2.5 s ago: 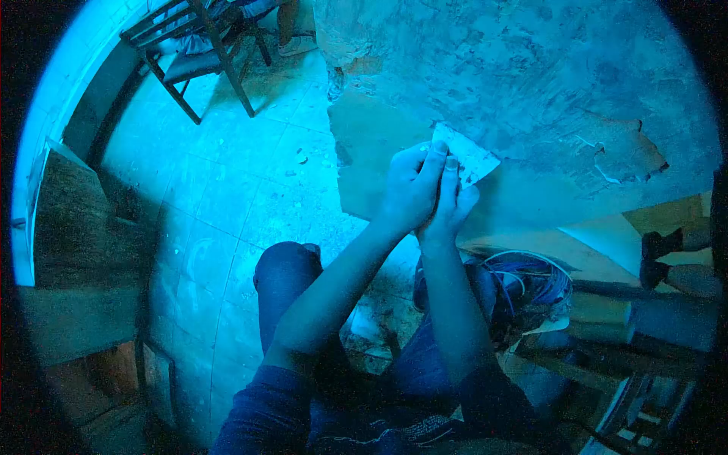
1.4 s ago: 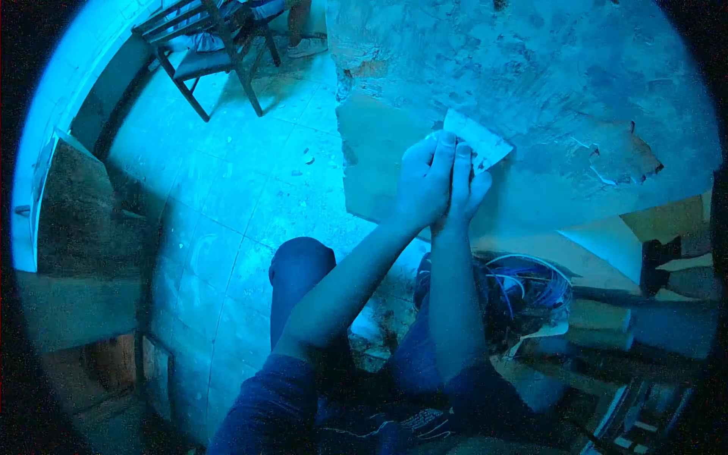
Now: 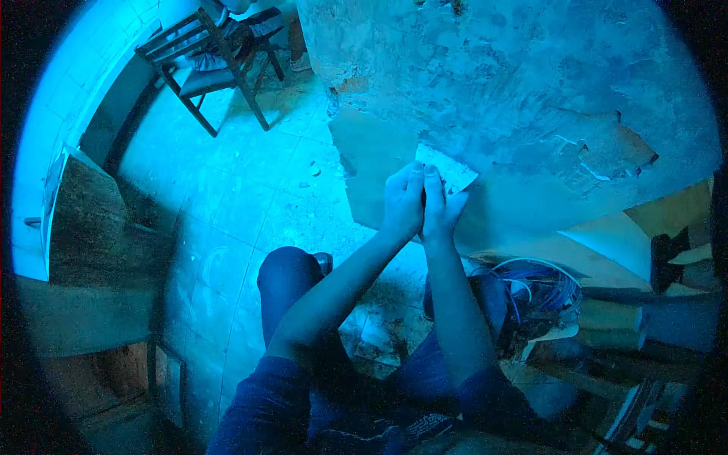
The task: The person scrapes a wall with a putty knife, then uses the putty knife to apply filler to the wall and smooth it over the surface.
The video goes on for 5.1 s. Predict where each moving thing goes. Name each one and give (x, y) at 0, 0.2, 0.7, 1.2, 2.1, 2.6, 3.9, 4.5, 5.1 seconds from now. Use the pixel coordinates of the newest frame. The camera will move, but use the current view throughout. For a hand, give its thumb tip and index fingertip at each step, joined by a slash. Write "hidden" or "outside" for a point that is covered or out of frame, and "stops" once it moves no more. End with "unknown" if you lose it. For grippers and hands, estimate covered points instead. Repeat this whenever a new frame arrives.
wide metal putty knife: (447, 173) (445, 169) (433, 161) (442, 168) (440, 172) (441, 150) (418, 147) (447, 169) (450, 171)
left hand: (419, 163)/(430, 186) (414, 158)/(428, 183) (406, 155)/(420, 176) (419, 159)/(429, 179) (417, 164)/(427, 184) (414, 148)/(429, 167) (391, 145)/(406, 165) (423, 165)/(433, 182) (423, 162)/(437, 184)
right hand: (432, 167)/(439, 161) (429, 163)/(434, 158) (417, 161)/(419, 157) (427, 166)/(432, 161) (427, 169)/(428, 164) (426, 151)/(425, 151) (408, 147)/(406, 145) (435, 171)/(433, 166) (434, 165)/(441, 160)

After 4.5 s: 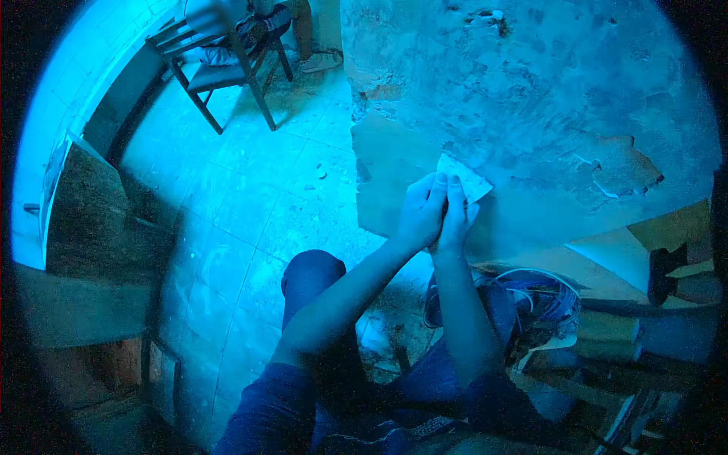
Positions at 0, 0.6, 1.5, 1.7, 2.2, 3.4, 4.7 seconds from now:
wide metal putty knife: (465, 181) (468, 183) (464, 180) (464, 181) (464, 172) (440, 162) (427, 153)
left hand: (444, 176)/(450, 193) (443, 173)/(454, 195) (441, 171)/(450, 193) (442, 172)/(450, 194) (441, 166)/(448, 190) (420, 160)/(430, 177) (403, 154)/(415, 171)
right hand: (453, 182)/(450, 177) (453, 176)/(459, 172) (447, 180)/(449, 177) (447, 181)/(448, 179) (452, 171)/(451, 170) (429, 160)/(424, 162) (415, 153)/(413, 153)

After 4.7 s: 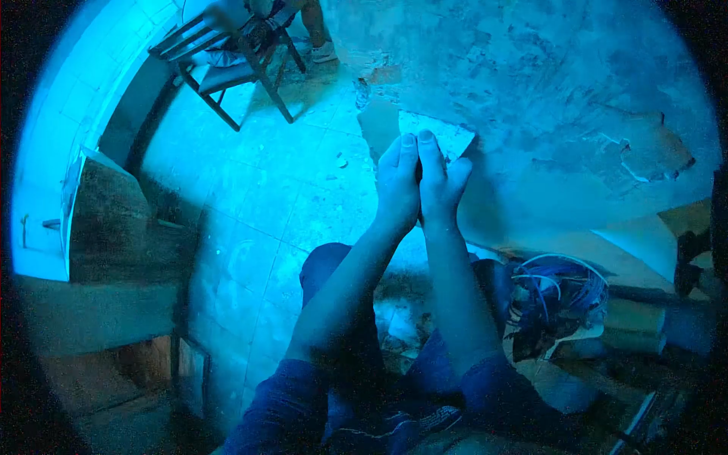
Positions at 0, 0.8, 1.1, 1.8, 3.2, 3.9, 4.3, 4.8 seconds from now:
wide metal putty knife: (439, 136) (478, 161) (469, 156) (425, 132) (420, 132) (464, 149) (406, 129) (453, 151)
left hand: (412, 139)/(427, 157) (452, 160)/(466, 178) (446, 156)/(461, 175) (413, 142)/(419, 154) (395, 132)/(412, 150) (435, 146)/(449, 169) (379, 129)/(397, 149) (421, 144)/(437, 162)
right hand: (426, 138)/(424, 138) (463, 160)/(461, 158) (458, 154)/(453, 154) (412, 131)/(410, 130) (405, 130)/(401, 130) (451, 147)/(448, 147) (392, 130)/(389, 133) (441, 151)/(433, 148)

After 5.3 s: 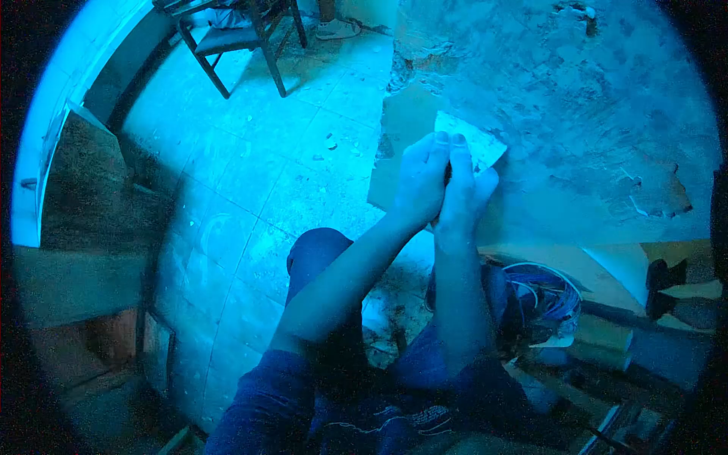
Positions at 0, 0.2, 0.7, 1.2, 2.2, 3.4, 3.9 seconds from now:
wide metal putty knife: (472, 141) (440, 125) (464, 145) (502, 163) (481, 153) (487, 151) (487, 150)
left hand: (444, 136)/(452, 159) (415, 120)/(425, 145) (437, 135)/(447, 159) (478, 154)/(485, 179) (458, 142)/(461, 169) (463, 147)/(470, 168) (459, 143)/(468, 166)
right hand: (459, 139)/(451, 139) (428, 126)/(422, 126) (454, 143)/(444, 140) (491, 161)/(485, 157) (473, 150)/(467, 145) stops

